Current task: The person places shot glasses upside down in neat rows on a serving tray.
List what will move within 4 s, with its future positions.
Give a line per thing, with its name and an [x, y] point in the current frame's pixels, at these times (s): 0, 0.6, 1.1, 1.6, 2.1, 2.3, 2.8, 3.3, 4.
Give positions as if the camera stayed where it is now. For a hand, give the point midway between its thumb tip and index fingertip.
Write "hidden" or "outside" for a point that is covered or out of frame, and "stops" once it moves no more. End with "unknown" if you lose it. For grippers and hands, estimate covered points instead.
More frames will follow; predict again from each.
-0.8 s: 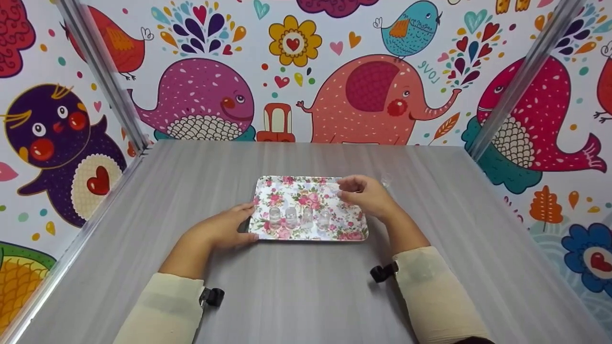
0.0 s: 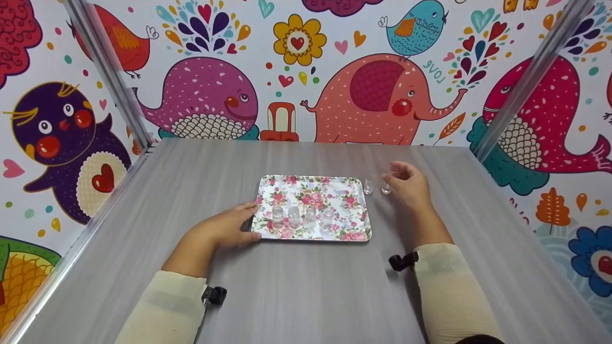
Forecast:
clear shot glass: [386, 184] [386, 187] [388, 186] [389, 184] [389, 175] [384, 172] [370, 173] [356, 176] [345, 194]
right hand: [387, 174] [388, 183] [386, 192] [388, 189] [386, 182] [380, 181] [366, 185] [357, 187] [350, 194]

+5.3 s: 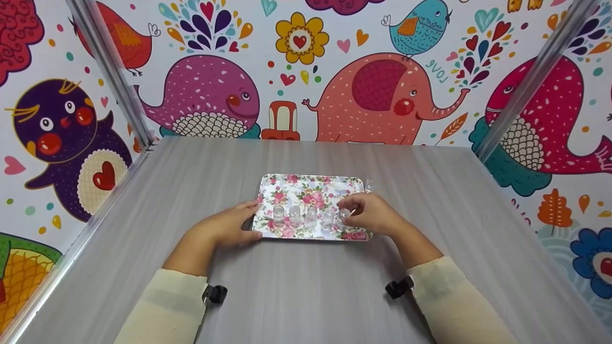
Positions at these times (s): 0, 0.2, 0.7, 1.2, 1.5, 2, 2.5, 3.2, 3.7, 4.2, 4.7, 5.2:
right hand: [339, 220] [339, 221] [348, 200] [363, 177] [370, 171] [372, 179] [371, 190] [371, 195] [369, 192] [374, 193] [373, 192] [368, 196]

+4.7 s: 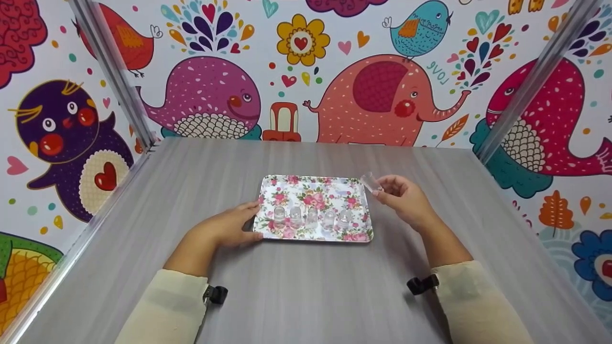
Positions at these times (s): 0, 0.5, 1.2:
clear shot glass: [370, 183] [362, 195] [358, 217]
right hand: [373, 193] [368, 197] [358, 218]

